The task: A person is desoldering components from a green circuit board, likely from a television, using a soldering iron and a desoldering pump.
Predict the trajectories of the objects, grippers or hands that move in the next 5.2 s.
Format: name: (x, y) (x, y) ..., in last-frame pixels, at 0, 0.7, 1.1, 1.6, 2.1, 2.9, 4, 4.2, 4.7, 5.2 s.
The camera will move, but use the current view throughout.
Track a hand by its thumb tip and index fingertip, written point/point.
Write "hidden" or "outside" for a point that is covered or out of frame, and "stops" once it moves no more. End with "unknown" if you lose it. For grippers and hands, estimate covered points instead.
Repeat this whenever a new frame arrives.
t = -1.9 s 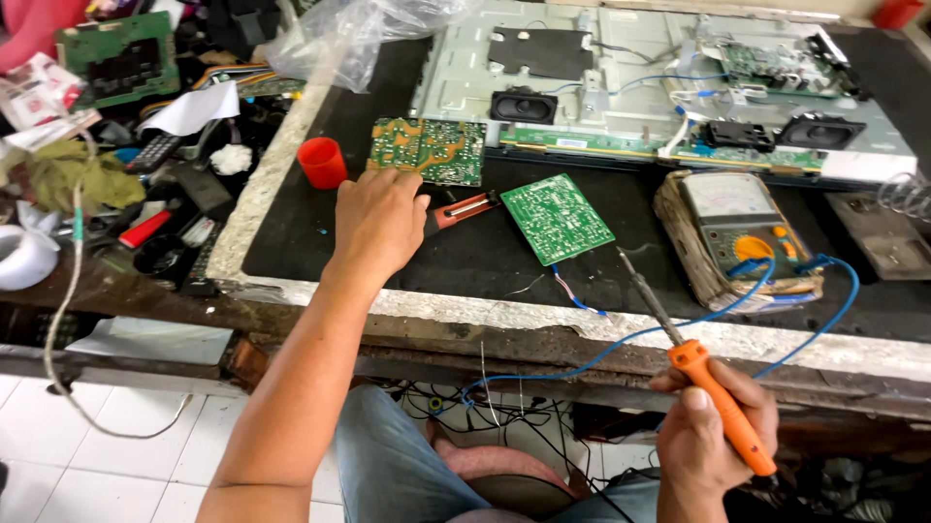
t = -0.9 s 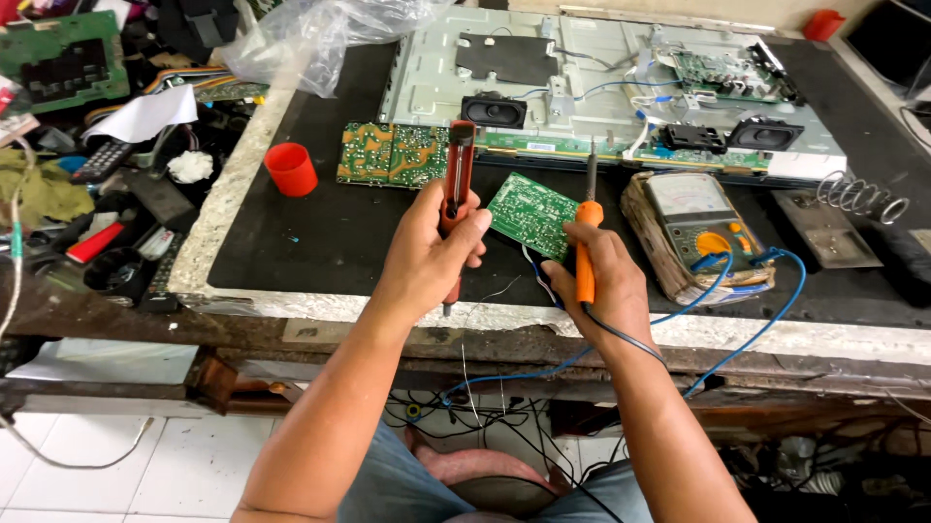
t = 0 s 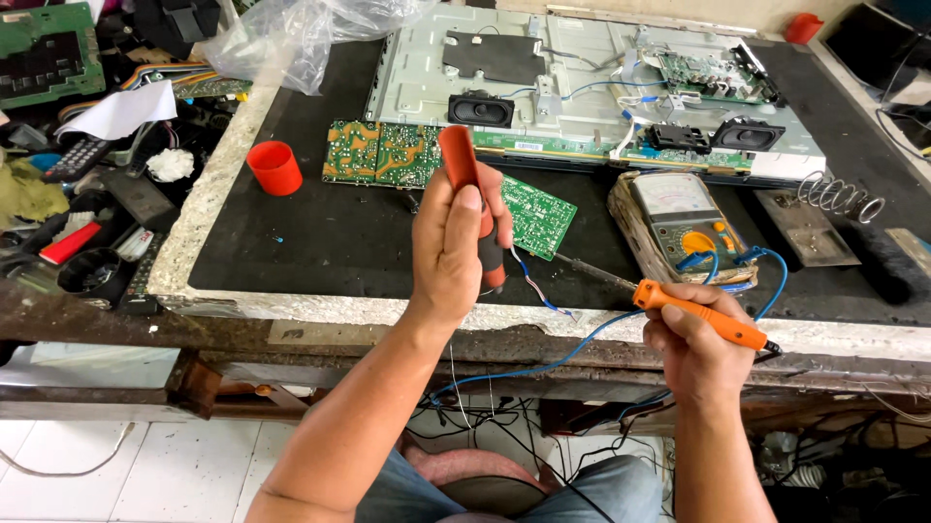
orange soldering iron: (662, 299) (651, 307) (647, 309) (647, 311) (645, 313) (677, 324) (646, 321) stops
red and black desoldering pump: (476, 211) (508, 204) (511, 202) (515, 207) (526, 213) (528, 297) (521, 221) (520, 227) (522, 227) (543, 222)
left hand: (469, 190)/(498, 193) (541, 215)/(532, 186) (541, 217)/(539, 195) (544, 220)/(542, 193) (557, 227)/(557, 207) (533, 287)/(546, 327) (549, 230)/(548, 218) (552, 235)/(551, 225) (553, 236)/(552, 225) (571, 236)/(570, 212)
right hand: (671, 309)/(670, 298) (660, 322)/(660, 298) (659, 324)/(658, 301) (658, 326)/(657, 303) (657, 327)/(657, 305) (695, 343)/(696, 324) (653, 343)/(658, 321) (654, 343)/(657, 322) (648, 341)/(651, 318) (645, 341)/(651, 319)

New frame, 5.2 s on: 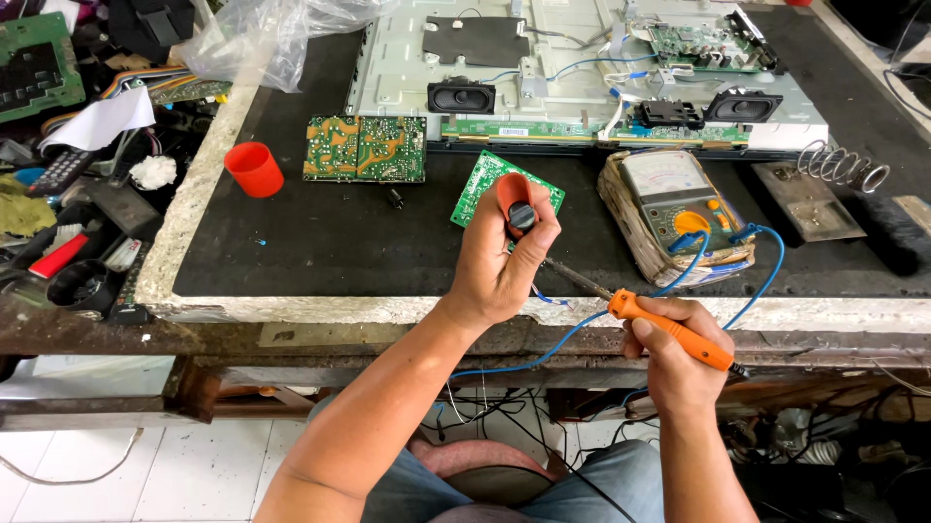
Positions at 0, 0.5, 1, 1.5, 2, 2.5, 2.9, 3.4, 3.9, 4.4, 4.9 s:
orange soldering iron: (631, 308) (658, 319) (667, 311) (646, 313) (635, 314) (633, 312) (633, 311) (642, 321) (592, 439) (652, 434) (639, 321)
red and black desoldering pump: (519, 212) (570, 237) (457, 228) (487, 190) (491, 200) (498, 199) (516, 205) (577, 236) (456, 217) (483, 202) (495, 205)
left hand: (548, 226)/(547, 200) (593, 254)/(582, 244) (471, 227)/(492, 251) (513, 200)/(519, 194) (518, 210)/(523, 199) (527, 209)/(528, 204) (548, 216)/(547, 205) (591, 252)/(594, 239) (418, 233)/(496, 256) (517, 221)/(515, 198) (521, 213)/(522, 202)
right hand: (638, 328)/(644, 305) (669, 339)/(675, 315) (679, 333)/(687, 311) (654, 334)/(658, 310) (644, 332)/(648, 311) (643, 333)/(648, 312) (642, 332)/(646, 311) (648, 339)/(655, 316) (582, 451)/(580, 444) (662, 465)/(646, 433) (650, 337)/(658, 321)

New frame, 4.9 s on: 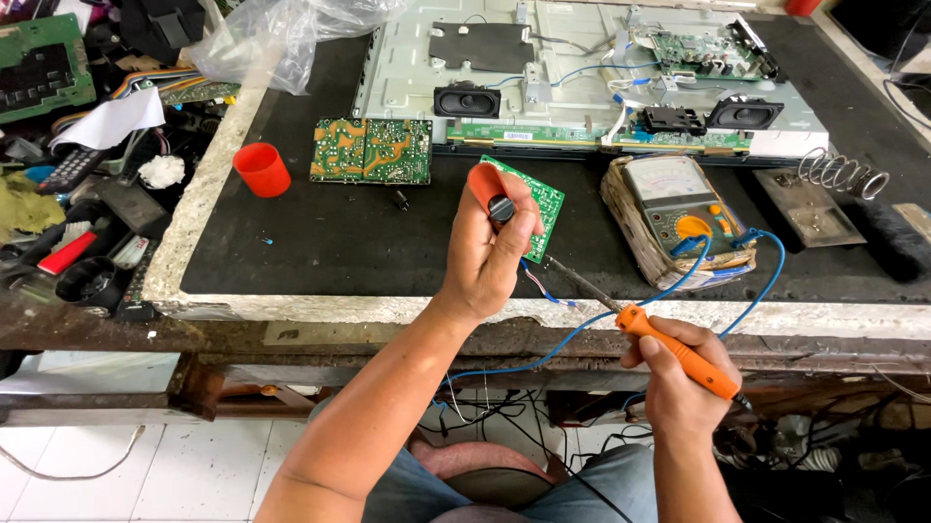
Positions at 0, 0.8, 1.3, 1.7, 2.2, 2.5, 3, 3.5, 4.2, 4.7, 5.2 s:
orange soldering iron: (639, 324) (631, 319) (627, 323) (625, 323) (711, 375) (699, 368) (656, 320) (639, 318) (628, 312) stops
red and black desoldering pump: (499, 206) (511, 208) (548, 212) (566, 221) (512, 268) (467, 275) (480, 198) (492, 213) stops
left hand: (524, 215)/(525, 204) (539, 223)/(539, 206) (573, 231)/(573, 204) (587, 233)/(589, 210) (552, 292)/(548, 288) (471, 261)/(493, 282) (514, 210)/(507, 191) (519, 219)/(522, 214) stops
right hand: (649, 340)/(658, 324) (640, 335)/(648, 320) (630, 340)/(639, 323) (626, 343)/(639, 322) (722, 402)/(741, 379) (711, 394)/(728, 372) (670, 338)/(680, 324) (651, 332)/(660, 321) (639, 326)/(649, 317) (629, 334)/(641, 320) (638, 329)/(647, 318)

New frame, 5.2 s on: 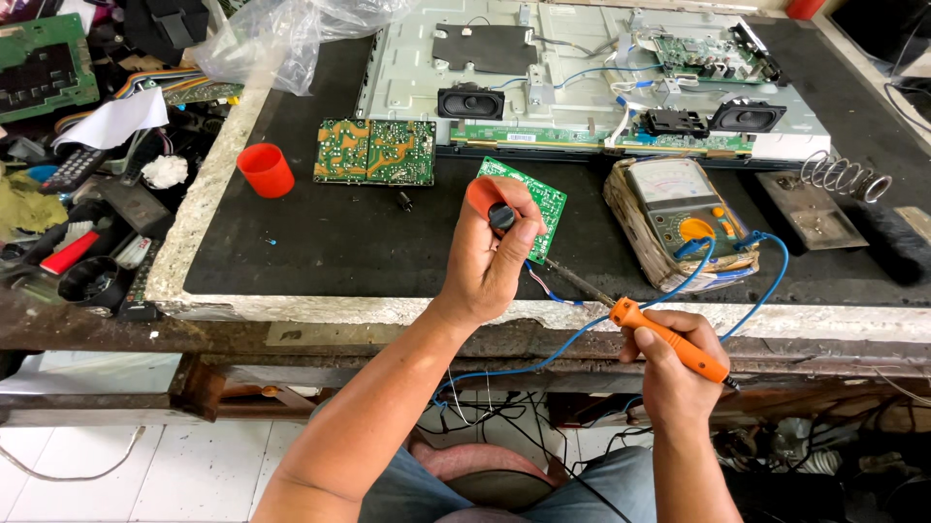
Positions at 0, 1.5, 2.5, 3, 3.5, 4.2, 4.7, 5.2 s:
orange soldering iron: (633, 317) (627, 317) (684, 340) (645, 323) (629, 322) stops
red and black desoldering pump: (499, 215) (539, 201) (495, 290) (487, 192) (497, 211) (501, 210) (534, 201) (542, 195)
left hand: (528, 223)/(529, 215) (565, 218)/(563, 189) (501, 277)/(524, 295) (513, 203)/(512, 187) (526, 223)/(527, 214) (527, 221)/(529, 210) (555, 219)/(554, 191) (564, 219)/(570, 190)
right hand: (643, 332)/(652, 321) (632, 331)/(644, 315) (699, 362)/(709, 349) (656, 339)/(664, 324) (639, 334)/(646, 322) (630, 336)/(642, 319) stops

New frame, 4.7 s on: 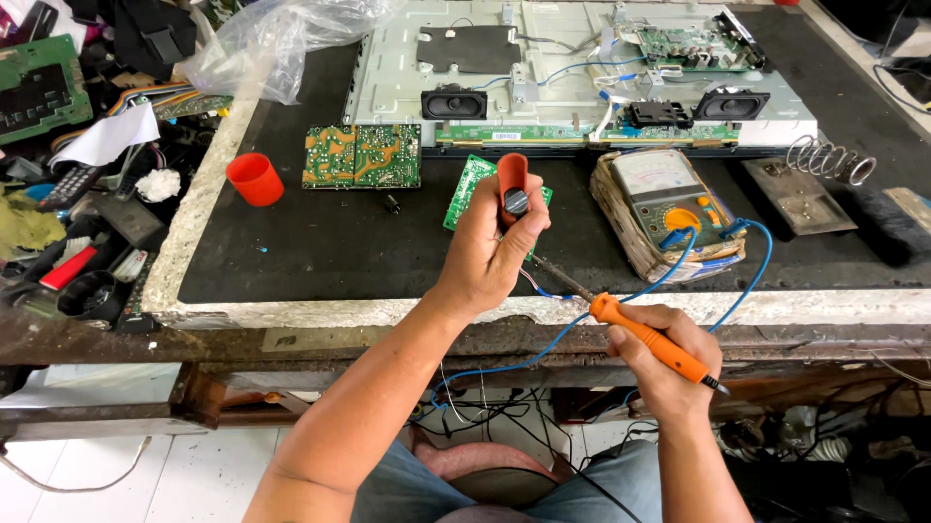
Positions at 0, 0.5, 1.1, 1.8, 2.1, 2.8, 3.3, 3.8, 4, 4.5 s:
orange soldering iron: (612, 312) (613, 313) (613, 314) (717, 342) (725, 344) (632, 318) (619, 319) (615, 315) stops
red and black desoldering pump: (515, 199) (522, 192) (551, 195) (581, 240) (499, 354) (462, 184) (475, 207) stops
left hand: (536, 215)/(534, 188) (545, 215)/(550, 186) (568, 215)/(577, 188) (582, 257)/(590, 243) (504, 354)/(514, 390) (488, 195)/(486, 173) (501, 219)/(502, 205) (504, 219)/(505, 192) stops
right hand: (615, 330)/(626, 305) (615, 329)/(626, 309) (614, 332)/(628, 311) (733, 368)/(747, 350) (743, 369)/(755, 350) (644, 334)/(652, 312) (630, 332)/(635, 316) (621, 332)/(631, 312) stops

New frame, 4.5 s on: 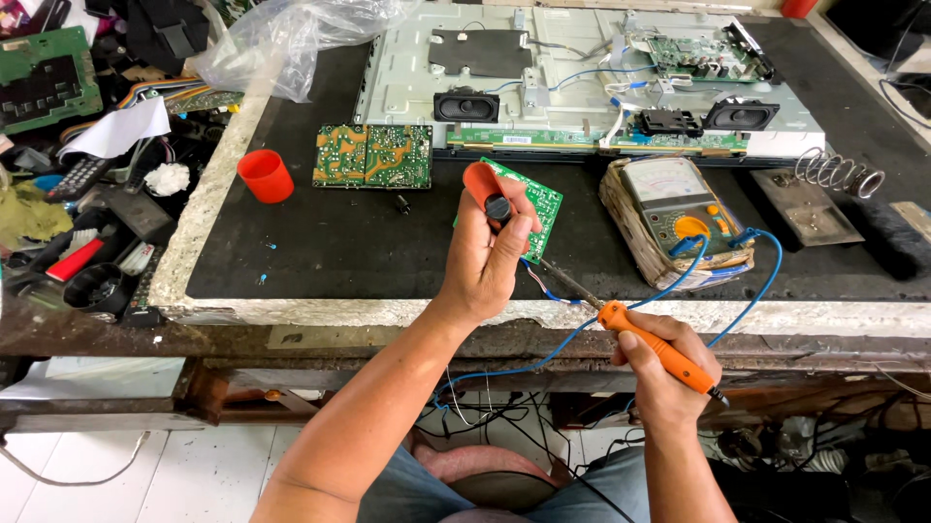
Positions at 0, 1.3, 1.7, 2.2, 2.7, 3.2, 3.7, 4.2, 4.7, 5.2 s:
orange soldering iron: (620, 320) (622, 324) (622, 325) (676, 335) (637, 320) (623, 323) (619, 317) (619, 312) (663, 328) (649, 321)
red and black desoldering pump: (496, 206) (553, 188) (570, 201) (484, 273) (462, 198) (485, 220) (485, 220) (519, 214) (565, 234) (489, 285)
left hand: (522, 221)/(524, 194) (575, 209)/(579, 175) (588, 220)/(593, 200) (470, 275)/(509, 307) (490, 210)/(493, 192) (511, 231)/(516, 219) (518, 226)/(516, 214) (548, 226)/(546, 210) (576, 254)/(588, 231) (497, 283)/(516, 291)
right hand: (624, 337)/(635, 318) (630, 338)/(633, 321) (626, 342)/(635, 321) (686, 352)/(697, 333) (647, 333)/(654, 316) (630, 333)/(639, 324) (624, 328)/(636, 310) (627, 327)/(635, 310) (675, 342)/(684, 327) (662, 334)/(671, 321)

